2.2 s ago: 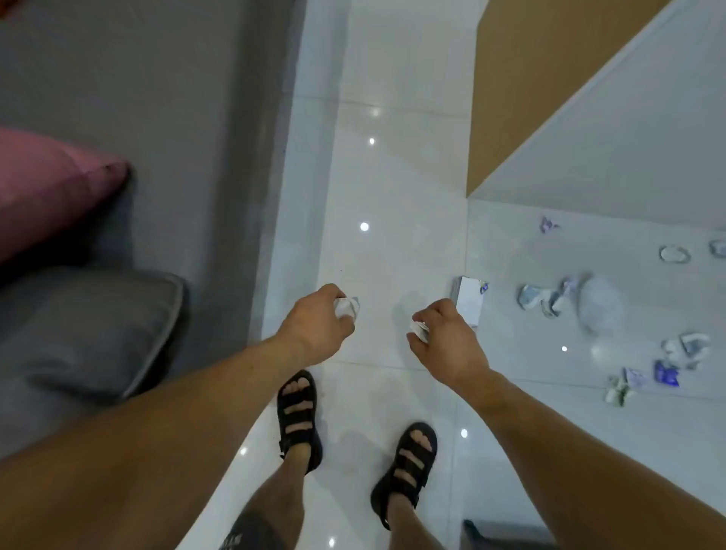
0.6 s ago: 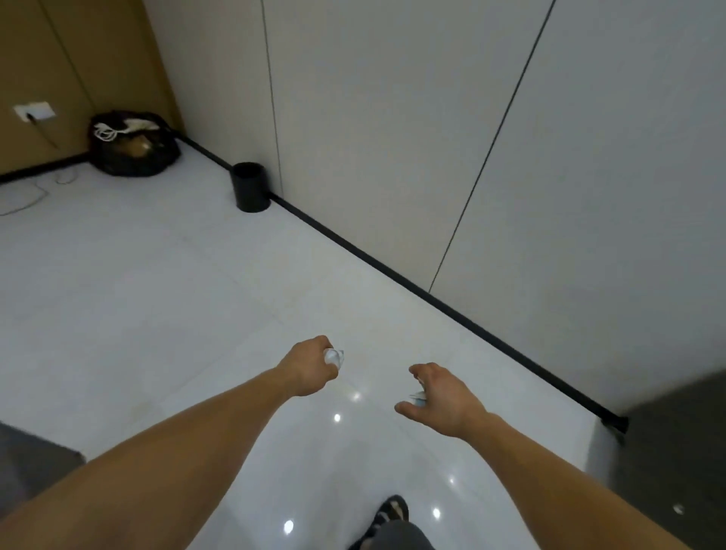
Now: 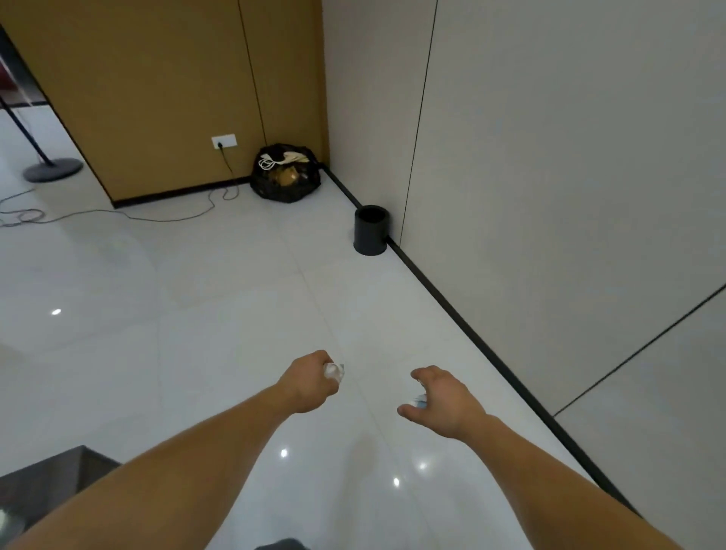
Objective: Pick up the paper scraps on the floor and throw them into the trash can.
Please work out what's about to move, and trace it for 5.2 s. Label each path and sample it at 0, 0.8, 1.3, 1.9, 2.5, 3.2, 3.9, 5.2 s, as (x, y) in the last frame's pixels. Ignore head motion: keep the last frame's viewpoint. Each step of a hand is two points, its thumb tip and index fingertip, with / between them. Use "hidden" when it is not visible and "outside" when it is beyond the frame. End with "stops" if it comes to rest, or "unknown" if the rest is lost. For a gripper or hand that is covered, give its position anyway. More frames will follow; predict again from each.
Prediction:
crumpled white paper ball: (334, 371) (299, 224) (306, 160) (326, 135) (359, 155) hidden hidden hidden
crumpled white paper scrap: (421, 400) (343, 242) (344, 177) (348, 145) hidden hidden hidden hidden
left hand: (336, 376)/(330, 368) (299, 225)/(298, 224) (307, 162)/(305, 161) (325, 135)/(325, 135) (359, 154)/(358, 156) (366, 213)/(367, 211) (368, 163)/(372, 163) (399, 243)/(425, 257)
right hand: (399, 405)/(413, 370) (330, 242)/(340, 231) (334, 175)/(342, 167) (340, 143)/(350, 139) (367, 163)/(375, 164) (370, 219)/(377, 218) (372, 167)/(386, 170) (356, 255)/(357, 278)

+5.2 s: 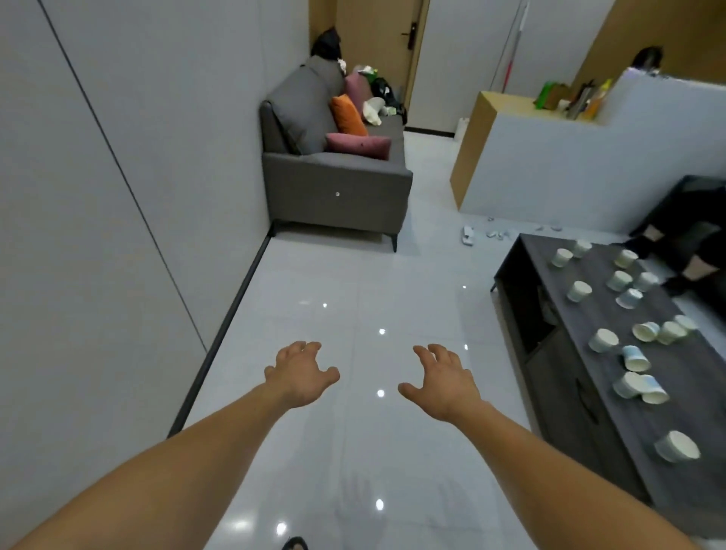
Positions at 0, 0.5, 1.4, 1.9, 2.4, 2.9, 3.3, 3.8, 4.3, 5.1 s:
crushed blue and white paper cup: (490, 235) (490, 235) (490, 235) (490, 235) (490, 235) (490, 235) (490, 235) (490, 235) (485, 229) (454, 226)
left hand: (334, 367)/(315, 341) (422, 267)/(409, 253) (464, 169)/(456, 165) (493, 153)/(485, 150) (502, 148)/(494, 148) (507, 143)/(500, 144) (511, 162)/(502, 165) (487, 215)/(482, 216) (483, 221)/(477, 224) (453, 226)/(451, 227)
right hand: (400, 381)/(418, 344) (456, 283)/(473, 264) (484, 184)/(498, 177) (512, 166)/(523, 161) (519, 157)/(529, 155) (523, 155)/(530, 155) (520, 174)/(523, 176) (494, 226)/(496, 223) (484, 232)/(485, 227) (459, 235)/(466, 227)

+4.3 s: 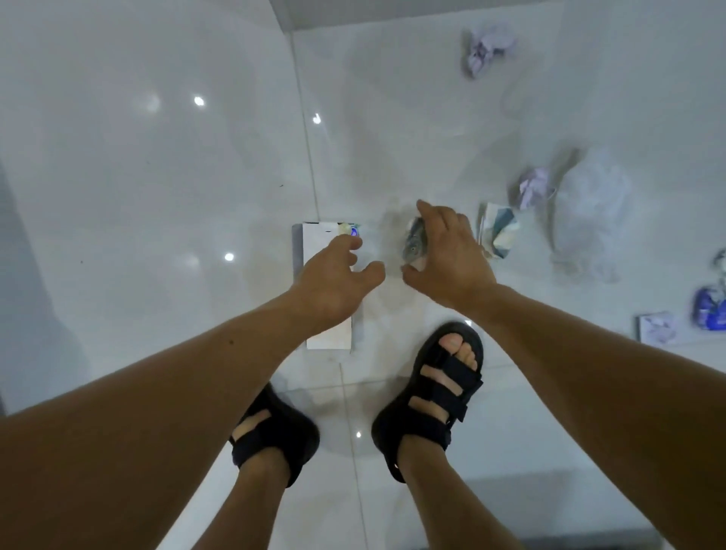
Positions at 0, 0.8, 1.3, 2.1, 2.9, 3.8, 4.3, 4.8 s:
crushed blue and white paper cup: (416, 242) (224, 295) outside hidden hidden hidden hidden outside
white cardboard box: (327, 284) (318, 282) (193, 237) hidden hidden hidden hidden outside
left hand: (384, 258)/(363, 236) (218, 305)/(217, 286) outside unknown
right hand: (404, 268)/(422, 202) (281, 292)/(314, 227) (165, 304)/(151, 216) unknown

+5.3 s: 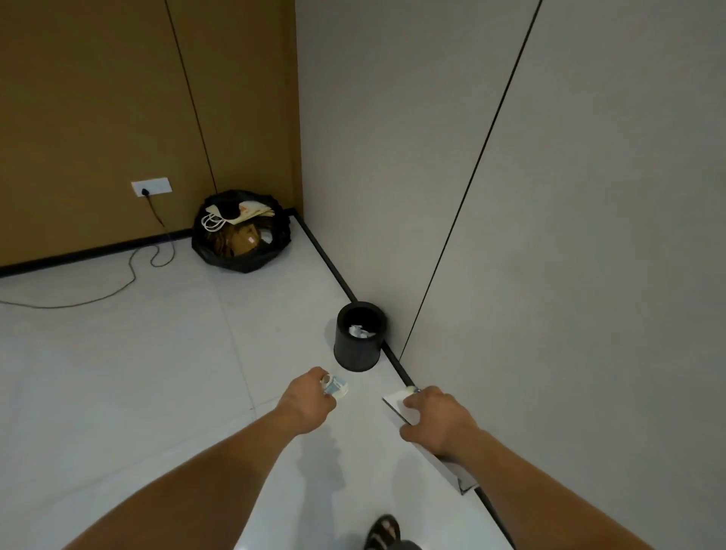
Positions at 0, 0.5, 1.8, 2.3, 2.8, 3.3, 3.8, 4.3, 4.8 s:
crushed blue and white paper cup: (335, 387) (354, 285) hidden hidden hidden hidden hidden hidden hidden
white cardboard box: (417, 429) (398, 315) (365, 329) (365, 329) (365, 329) hidden hidden hidden hidden
left hand: (330, 397)/(326, 378) (352, 288)/(348, 282) (346, 316)/(341, 306) (348, 281)/(344, 276) (375, 255)/(377, 248) (478, 384)/(498, 373) outside unknown
right hand: (401, 430)/(405, 399) (392, 309)/(394, 299) (356, 318)/(362, 312) (368, 292)/(376, 286) (391, 279)/(412, 275) (488, 444)/(535, 470) outside unknown

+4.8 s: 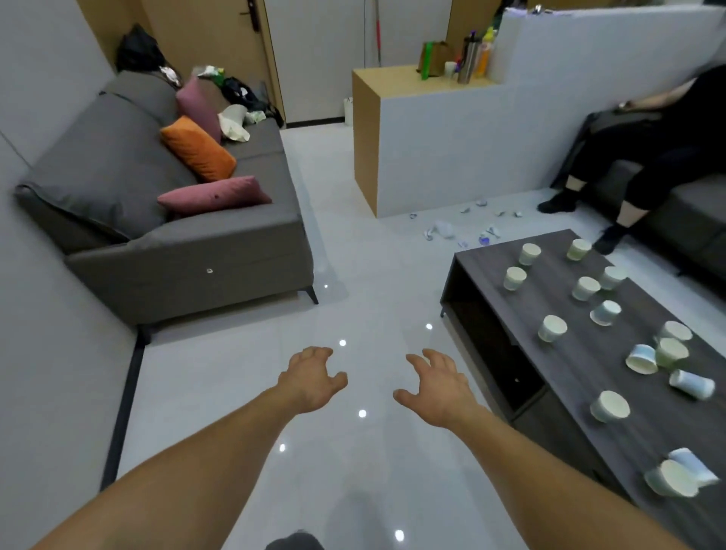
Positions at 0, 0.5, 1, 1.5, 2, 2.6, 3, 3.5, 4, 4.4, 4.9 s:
crushed green and white paper cup: hidden (474, 252) (474, 252) (474, 252) (474, 252) (474, 252) (474, 252) (462, 240) (443, 237) (443, 227) (482, 171)
crumpled lilac paper scrap: (463, 244) (463, 244) (463, 244) (463, 244) (463, 244) (463, 244) (463, 244) (463, 244) (463, 244) (462, 239) (503, 187)
left hand: (343, 371)/(326, 346) (358, 234)/(347, 226) (403, 172)/(393, 169) (425, 146)/(418, 146) (456, 131)/(451, 133) (477, 179)/(471, 182) (462, 232)/(457, 236) (462, 232)/(457, 236) (443, 235)/(443, 237) (443, 225)/(445, 226) (484, 169)/(487, 171)
right hand: (396, 388)/(411, 350) (398, 249)/(413, 232) (429, 187)/(440, 177) (448, 157)/(458, 151) (474, 144)/(485, 144) (490, 193)/(495, 195) (471, 244)/(480, 243) (458, 242)/(464, 238) (459, 244)/(465, 236) (464, 240)/(463, 240) (501, 187)/(503, 187)

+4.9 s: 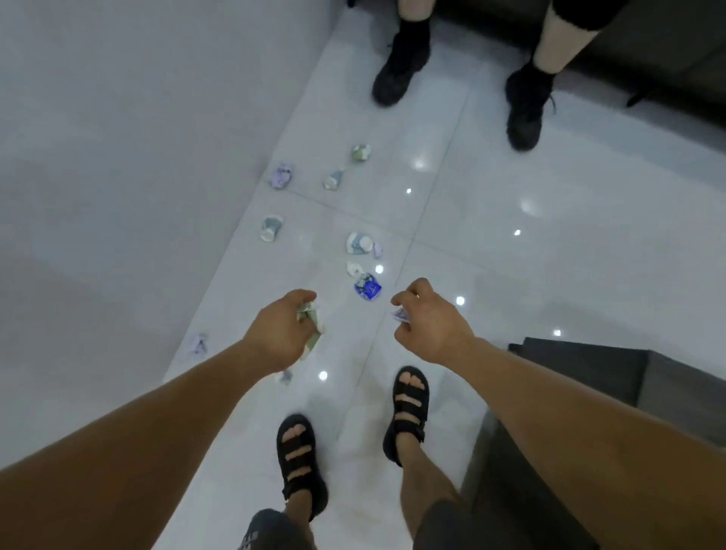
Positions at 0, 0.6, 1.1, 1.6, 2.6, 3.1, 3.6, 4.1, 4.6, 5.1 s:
crushed green and white paper cup: (310, 325) outside hidden hidden hidden hidden hidden hidden hidden outside
crumpled lilac paper scrap: (403, 315) outside hidden hidden hidden hidden hidden hidden hidden outside
left hand: (309, 317)/(313, 292) outside unknown
right hand: (402, 323)/(395, 299) outside unknown

